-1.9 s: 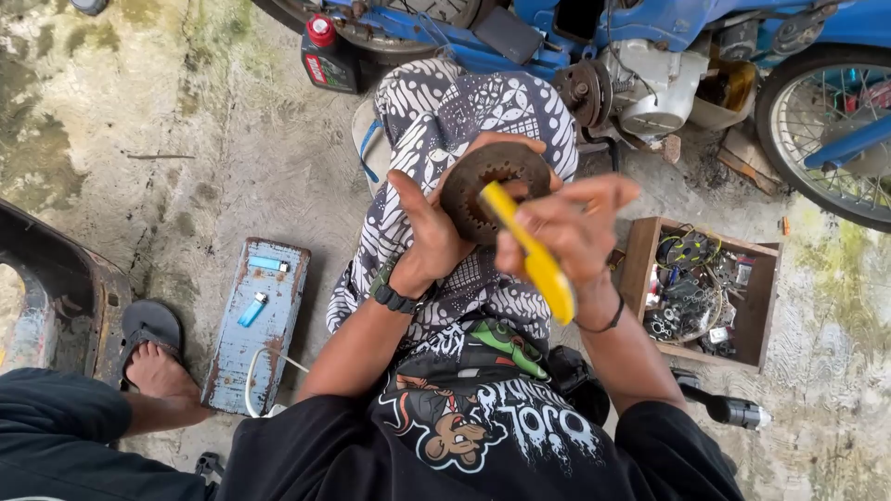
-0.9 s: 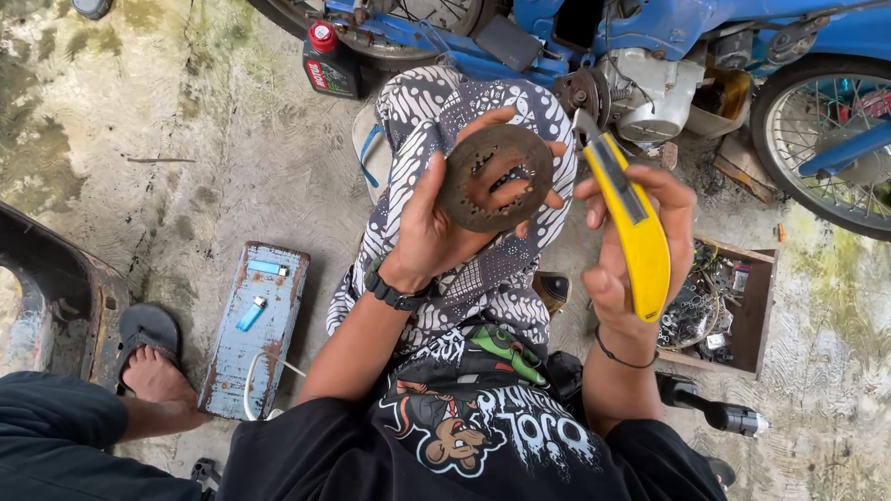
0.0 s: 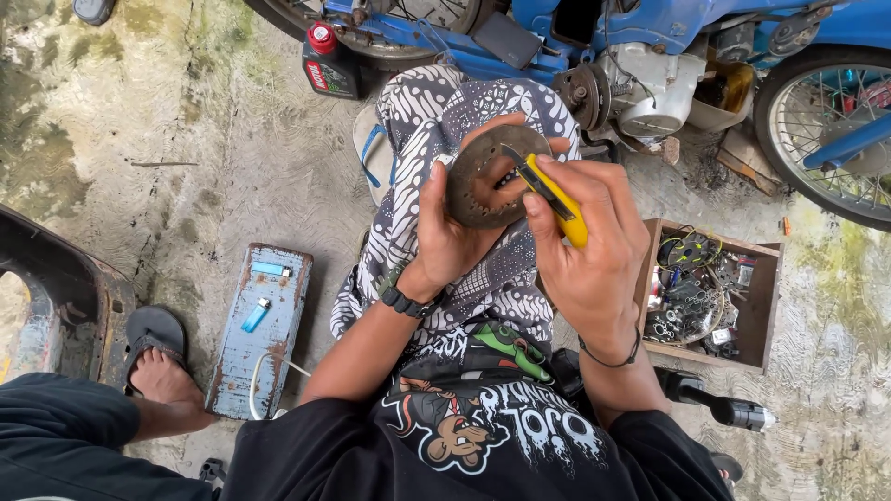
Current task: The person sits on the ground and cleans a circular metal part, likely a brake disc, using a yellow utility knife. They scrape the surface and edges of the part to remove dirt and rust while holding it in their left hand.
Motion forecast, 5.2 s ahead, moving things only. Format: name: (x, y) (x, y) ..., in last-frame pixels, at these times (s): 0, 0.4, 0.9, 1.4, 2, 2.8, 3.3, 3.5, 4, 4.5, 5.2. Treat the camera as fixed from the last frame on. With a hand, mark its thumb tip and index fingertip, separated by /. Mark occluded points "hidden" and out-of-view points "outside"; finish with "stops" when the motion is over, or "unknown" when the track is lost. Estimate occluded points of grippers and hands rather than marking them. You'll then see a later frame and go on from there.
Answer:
yellow utility knife: (551, 196) (540, 199) (549, 191) (546, 196) (550, 195) (526, 205) (534, 197) (525, 205) (546, 187) (538, 193) (524, 201)
left hand: (439, 164)/(518, 122) (456, 171)/(522, 134) (455, 174)/(518, 131) (455, 176)/(518, 129) (462, 177)/(523, 133) (455, 174)/(521, 129) (456, 170)/(524, 125) (453, 169)/(522, 125) (452, 169)/(514, 127) (457, 174)/(523, 131) (449, 180)/(515, 133)
right hand: (531, 195)/(542, 163) (520, 193)/(529, 177) (528, 183)/(532, 168) (533, 192)/(537, 184) (525, 189)/(532, 179) (507, 208)/(518, 201) (516, 200)/(528, 196) (509, 212)/(520, 208) (533, 183)/(538, 183) (525, 196)/(533, 195) (508, 208)/(513, 202)

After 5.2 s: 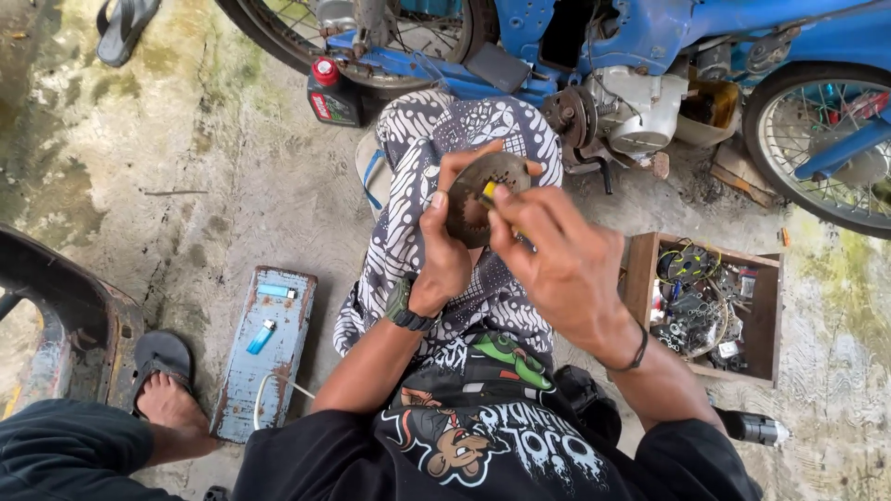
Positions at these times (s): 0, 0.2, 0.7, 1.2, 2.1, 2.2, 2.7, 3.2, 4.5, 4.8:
round toothed metal disc: (489, 199) (489, 200) (489, 202) (485, 199) (447, 192) (446, 190) (469, 209) (478, 216) (482, 211) (495, 200)
yellow utility knife: (508, 212) (510, 211) (517, 197) (518, 209) (557, 53) (562, 44) (571, 226) (512, 239) (520, 234) (541, 213)
left hand: (438, 194)/(499, 150) (437, 192)/(498, 153) (441, 198)/(500, 156) (431, 195)/(494, 152) (391, 194)/(447, 142) (390, 192)/(446, 141) (418, 211)/(479, 164) (427, 215)/(487, 178) (437, 202)/(494, 175) (451, 196)/(497, 178)
right hand: (494, 219)/(498, 213) (498, 215)/(502, 212) (504, 203)/(515, 199) (492, 213)/(508, 207) (552, 64)/(566, 63) (556, 56)/(569, 50) (562, 229)/(553, 205) (503, 246)/(508, 222) (504, 239)/(513, 222) (525, 216)/(539, 212)

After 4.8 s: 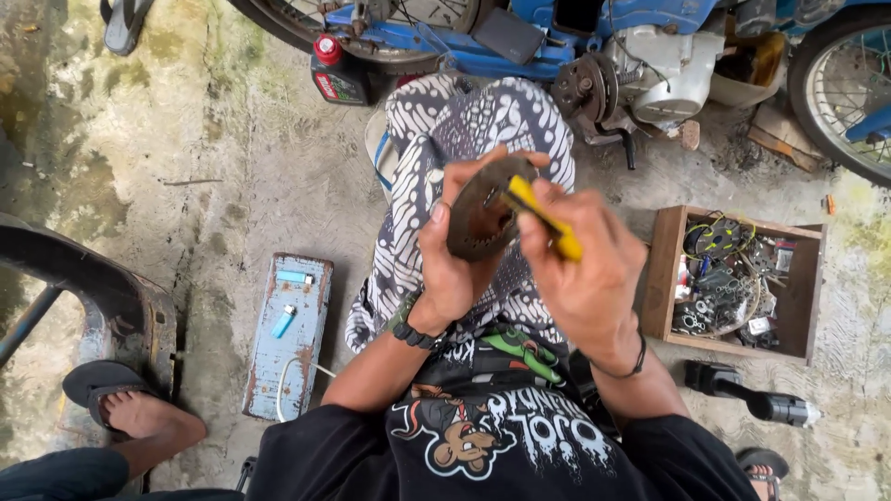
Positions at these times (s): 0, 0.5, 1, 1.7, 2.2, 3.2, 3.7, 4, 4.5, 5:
round toothed metal disc: (491, 209) (531, 169) (514, 192) (510, 194) (515, 189) (509, 188) (502, 191) stops
yellow utility knife: (544, 217) (555, 215) (535, 231) (540, 222) (550, 208) (538, 210) (523, 218) (510, 217) stops
left hand: (443, 209)/(494, 183) (468, 170)/(536, 143) (441, 182)/(518, 153) (444, 185)/(505, 153) (459, 180)/(518, 146) (450, 181)/(509, 147) (444, 186)/(499, 147) stops
right hand: (526, 221)/(543, 214) (539, 220)/(557, 193) (514, 239)/(531, 212) (529, 228)/(535, 209) (537, 204)/(548, 185) (527, 215)/(535, 194) (509, 226)/(515, 203) (493, 223)/(505, 201) (496, 221)/(509, 198) (492, 226)/(507, 206)

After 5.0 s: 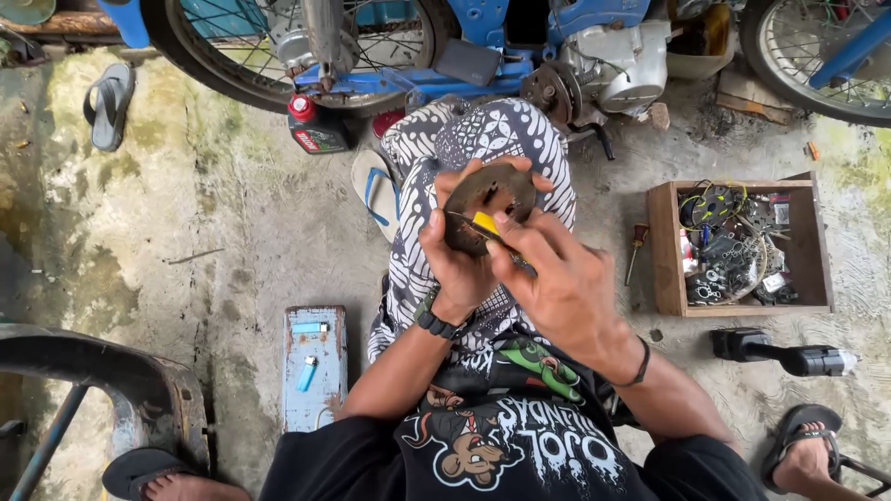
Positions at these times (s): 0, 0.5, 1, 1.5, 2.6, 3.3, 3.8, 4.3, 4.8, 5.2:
yellow utility knife: (501, 239) (497, 243) (512, 229) (526, 217) (511, 229) (519, 217) (512, 219) (498, 232) (497, 234) (510, 216)
left hand: (434, 214)/(480, 174) (433, 212)/(476, 175) (436, 210)/(482, 175) (435, 208)/(482, 175) (432, 212)/(474, 178) (432, 208)/(476, 172) (430, 209)/(476, 173) (421, 212)/(478, 171) (404, 229)/(494, 167) (402, 224)/(498, 159)
right hand: (488, 248)/(498, 227) (484, 255)/(492, 230) (499, 239)/(509, 223) (516, 225)/(526, 215) (501, 241)/(511, 226) (508, 225)/(515, 206) (501, 230)/(513, 219) (488, 242)/(496, 222) (493, 245)/(495, 231) (495, 238)/(504, 216)

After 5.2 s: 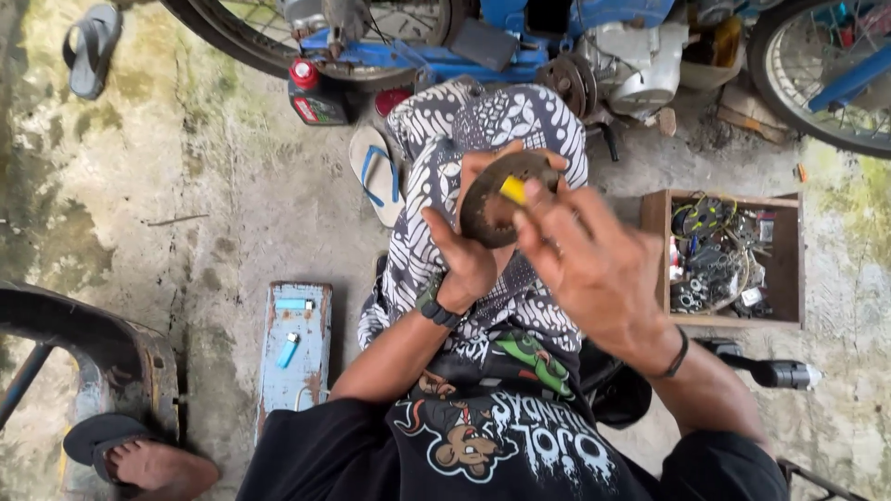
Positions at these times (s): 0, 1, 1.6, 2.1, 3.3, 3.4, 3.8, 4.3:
round toothed metal disc: (508, 199) (509, 201) (511, 201) (510, 200) (506, 201) (507, 201) (507, 202) (490, 197)
yellow utility knife: (530, 207) (524, 225) (516, 225) (533, 205) (523, 222) (529, 213) (568, 192) (560, 17)
left hand: (415, 206)/(521, 148) (422, 216)/(514, 172) (424, 220)/(513, 186) (423, 221)/(513, 180) (421, 213)/(510, 172) (423, 215)/(508, 175) (435, 207)/(513, 175) (437, 207)/(490, 147)
right hand: (514, 228)/(523, 206) (502, 243)/(510, 211) (500, 242)/(511, 207) (520, 221)/(536, 192) (514, 229)/(524, 202) (516, 229)/(532, 199) (547, 205)/(551, 166) (548, 23)/(566, 45)

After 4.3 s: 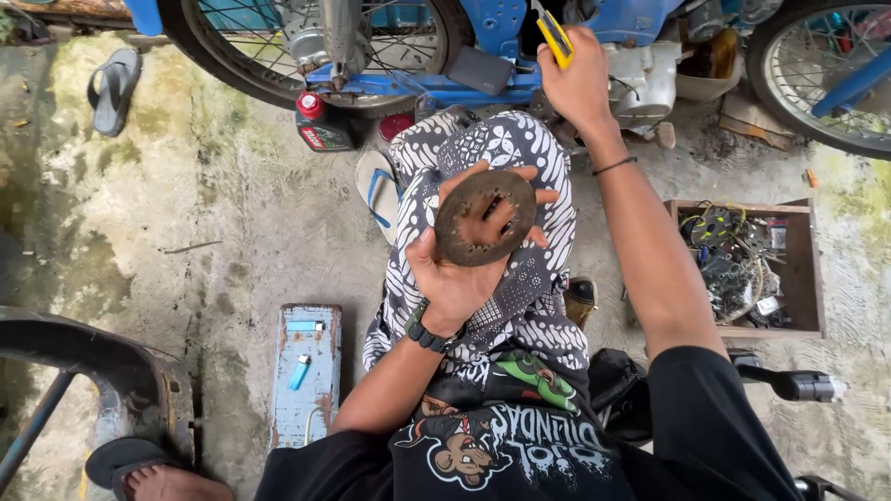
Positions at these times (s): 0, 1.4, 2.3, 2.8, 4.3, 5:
round toothed metal disc: (486, 217) (485, 231) (492, 240) (488, 250) (483, 232) (480, 232)
yellow utility knife: (554, 36) (613, 227) (544, 262) (530, 264) (509, 248) (505, 251)
left hand: (434, 229)/(484, 168) (427, 242)/(491, 191) (434, 242)/(498, 199) (429, 259)/(493, 212) (425, 231)/(491, 191) (422, 230)/(488, 193)
right hand: (543, 43)/(561, 63) (611, 236)/(598, 209) (539, 267)/(533, 247) (527, 262)/(522, 249) (513, 268)/(502, 249) (509, 272)/(501, 253)

